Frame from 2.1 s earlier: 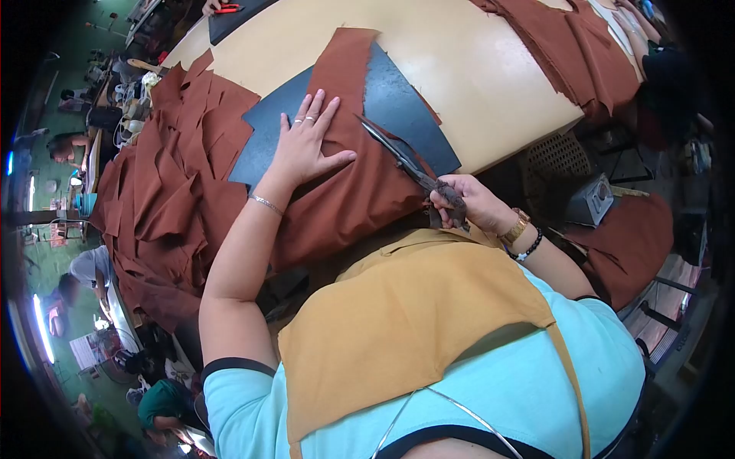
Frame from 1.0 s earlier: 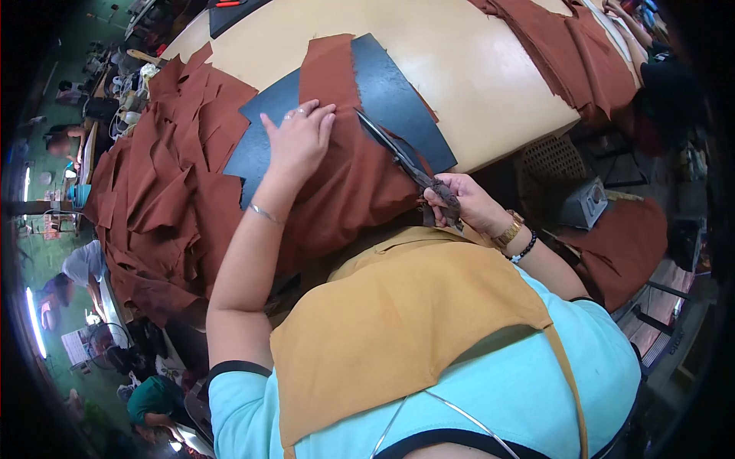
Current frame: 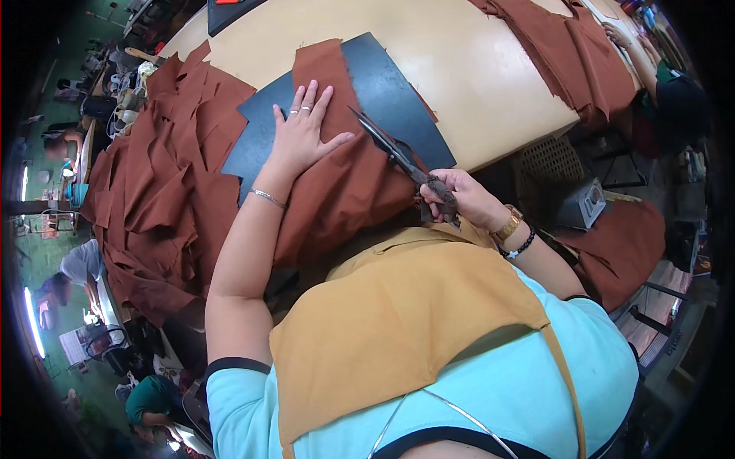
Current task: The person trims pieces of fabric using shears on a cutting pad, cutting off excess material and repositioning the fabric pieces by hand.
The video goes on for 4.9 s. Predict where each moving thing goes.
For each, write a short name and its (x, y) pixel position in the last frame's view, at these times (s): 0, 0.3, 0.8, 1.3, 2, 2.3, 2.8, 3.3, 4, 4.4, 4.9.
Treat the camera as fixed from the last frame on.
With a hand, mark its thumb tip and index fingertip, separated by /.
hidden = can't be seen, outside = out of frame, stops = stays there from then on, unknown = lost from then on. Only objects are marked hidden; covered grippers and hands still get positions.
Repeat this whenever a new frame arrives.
large metal shears with wrapped handles: (411, 170) (413, 172) (413, 172) (415, 173) (414, 173) (415, 168) (414, 167) (413, 156) (450, 169) (450, 169) (452, 161)
rust-brown fabric panel: (338, 174) (339, 177) (348, 180) (357, 184) (372, 189) (381, 185) (382, 187) (377, 196) (355, 184) (342, 176) (340, 174)
right hand: (420, 189)/(424, 198) (420, 191)/(426, 201) (419, 192)/(422, 201) (422, 190)/(423, 198) (420, 190)/(418, 196) (420, 184)/(416, 189) (418, 182)/(415, 187) (430, 167)/(420, 184) (472, 180)/(477, 200) (472, 191)/(483, 198) (476, 179)/(485, 189)

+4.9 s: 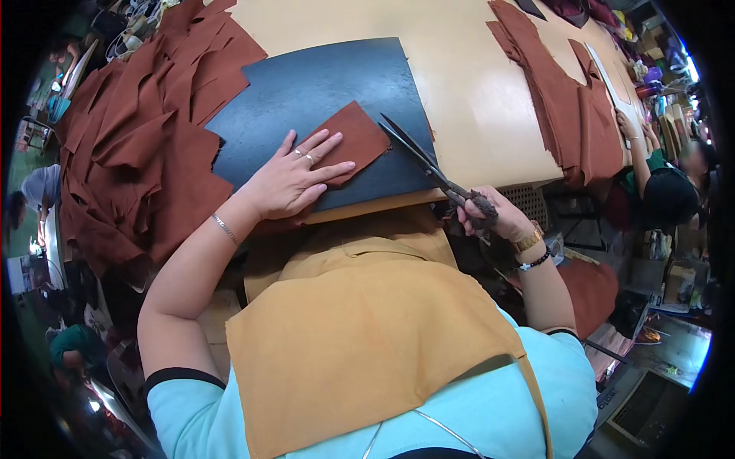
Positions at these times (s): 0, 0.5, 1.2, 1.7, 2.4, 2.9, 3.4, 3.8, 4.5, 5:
large metal shears with wrapped handles: (443, 182) (439, 187) (440, 187) (444, 190) (436, 180) (435, 175) (425, 168) (416, 155) (510, 107) (503, 106)
rust-brown fabric panel: (330, 164) (328, 166) (329, 166) (329, 165) (322, 166) (323, 165) (324, 163) (324, 162) (257, 161) (316, 164)
right hand: (462, 205)/(466, 217) (457, 211)/(461, 220) (456, 215)/(463, 222) (464, 218)/(469, 226) (446, 199)/(449, 213) (444, 195)/(452, 209) (432, 187)/(442, 202) (422, 174)/(436, 188) (506, 119)/(495, 126) (499, 121)/(491, 129)

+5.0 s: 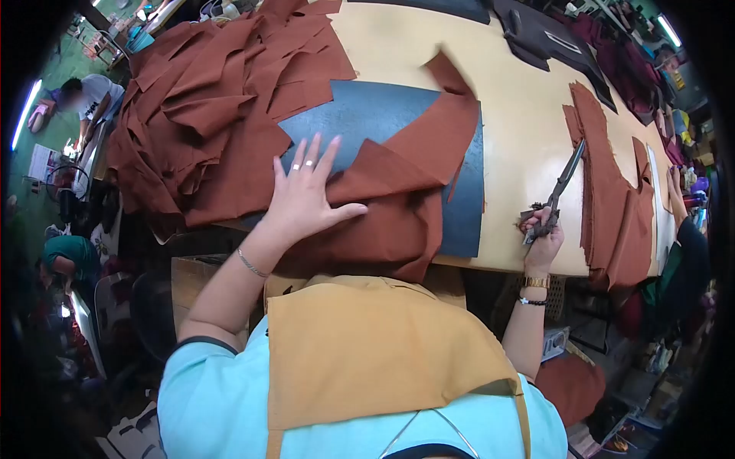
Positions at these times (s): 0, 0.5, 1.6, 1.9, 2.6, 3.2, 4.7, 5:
rust-brown fabric panel: (373, 201) (348, 189) (170, 94) (173, 113) (173, 113) hidden hidden hidden
dark blue cutting pad: (367, 132) (367, 132) (367, 132) (367, 132) (367, 132) (367, 132) (380, 186) (366, 185)
pile of rust-brown fabric pieces: (212, 109) (212, 109) (212, 109) (212, 109) (195, 97) (209, 79) (205, 111) (205, 111)
left hand: (359, 202)/(336, 142) (299, 149)/(294, 129) (102, 58)/(83, 65) (301, 151)/(302, 118) (290, 72)/(282, 71) (279, 104)/(277, 85) (270, 210)/(253, 179) (283, 236)/(257, 185)
right hand: (547, 210)/(537, 215) (548, 208)/(538, 213) (550, 208)/(540, 212) (549, 209)/(538, 213) (549, 209)/(538, 213) (548, 209)/(540, 209) (469, 239)/(489, 202) (454, 272)/(486, 246)

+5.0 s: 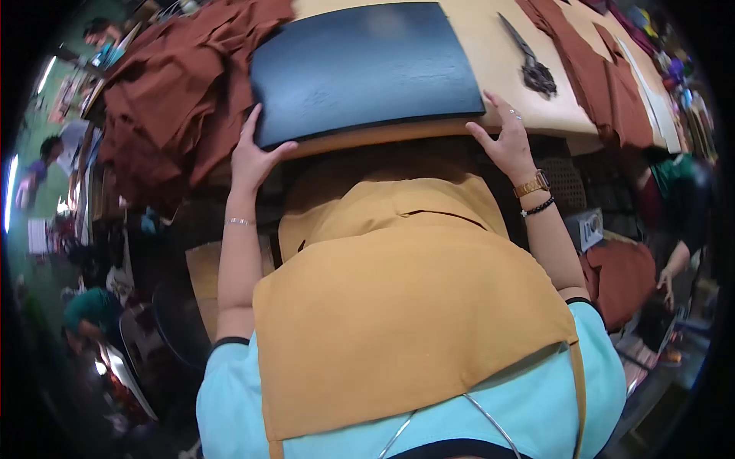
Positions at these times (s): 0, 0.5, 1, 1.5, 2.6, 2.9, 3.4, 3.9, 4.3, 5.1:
dark blue cutting pad: (362, 67) (362, 64) (366, 71) (371, 88) stops
left hand: (294, 144)/(258, 107) (304, 147)/(262, 107) (294, 142)/(262, 109) (322, 179)/(321, 164) (293, 181)/(298, 181) (308, 192)/(299, 176) (276, 116)/(269, 102) stops
right hand: (471, 124)/(489, 91) (468, 102)/(485, 85) (478, 135)/(491, 108) (426, 162)/(434, 152) (470, 198)/(472, 175) (532, 167)/(532, 157) (488, 85)/(490, 78) (493, 86)/(495, 78) stops

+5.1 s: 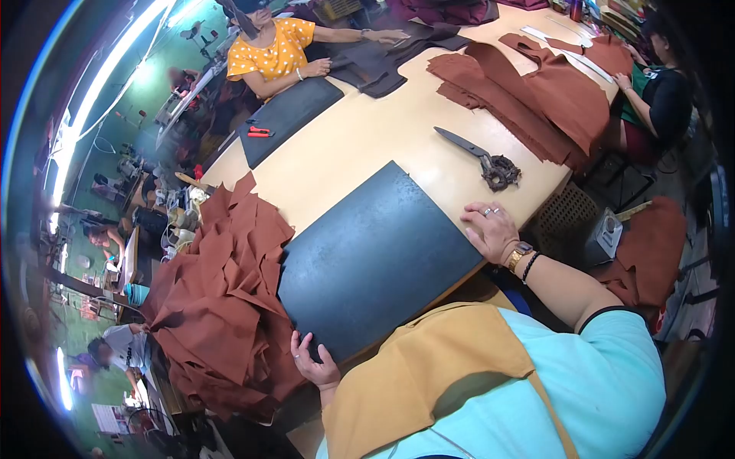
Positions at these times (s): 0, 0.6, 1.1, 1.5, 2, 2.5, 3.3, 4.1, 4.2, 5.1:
rust-brown fabric panel: hidden hidden hidden hidden hidden hidden hidden (642, 249) (650, 233) (354, 259)
pile of rust-brown fabric pieces: (220, 304) (220, 304) (220, 304) (220, 304) (217, 306) (236, 315) stops
left hand: (321, 346)/(310, 336) (320, 345)/(308, 337) (320, 345)/(308, 336) (321, 340)/(301, 327) (277, 259)/(262, 257) (275, 257)/(268, 258) (278, 254)/(273, 253) (295, 276)/(278, 263) (313, 287)/(296, 272) (331, 280)/(329, 270)
right hand: (470, 232)/(468, 220) (468, 231)/(464, 219) (468, 229)/(463, 219) (468, 229)/(462, 219) (469, 230)/(465, 220) (421, 183)/(422, 176) (415, 172)/(412, 171) (665, 240)/(666, 236) (681, 214)/(682, 214) (446, 268)/(442, 272)

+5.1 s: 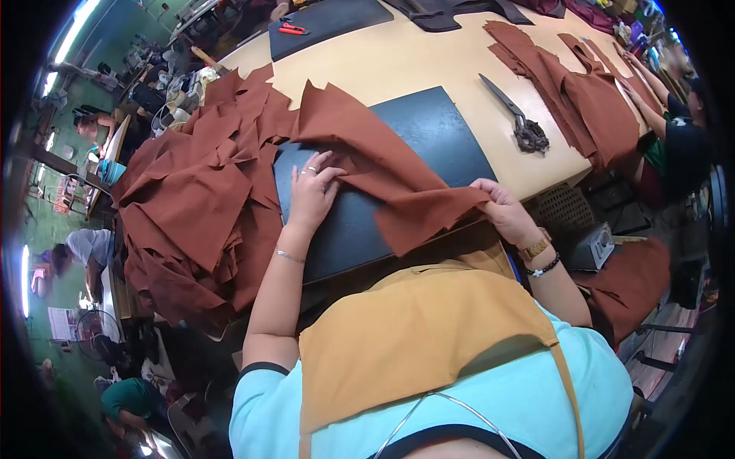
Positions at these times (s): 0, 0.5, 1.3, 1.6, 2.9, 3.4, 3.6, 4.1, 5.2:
large metal shears with wrapped handles: (517, 115) (517, 115) (517, 115) (517, 115) (517, 115) (517, 115) (517, 115) (517, 115) (481, 197)
rust-brown fabric panel: (373, 161) (368, 131) (402, 175) (391, 164) (376, 157) (315, 133) (331, 128) (305, 122) (312, 135)
left hand: (337, 181)/(337, 169) (273, 119)/(273, 117) (370, 201)/(354, 174) (356, 182)/(340, 145) (356, 165)/(330, 139) (310, 161)/(299, 130) (355, 172)/(333, 145) (317, 170)/(307, 139) (441, 171)/(436, 139)
right hand: (472, 196)/(467, 199) (544, 70)/(537, 86) (494, 129)/(496, 114) (437, 207)/(433, 167) (414, 203)/(419, 163) unknown

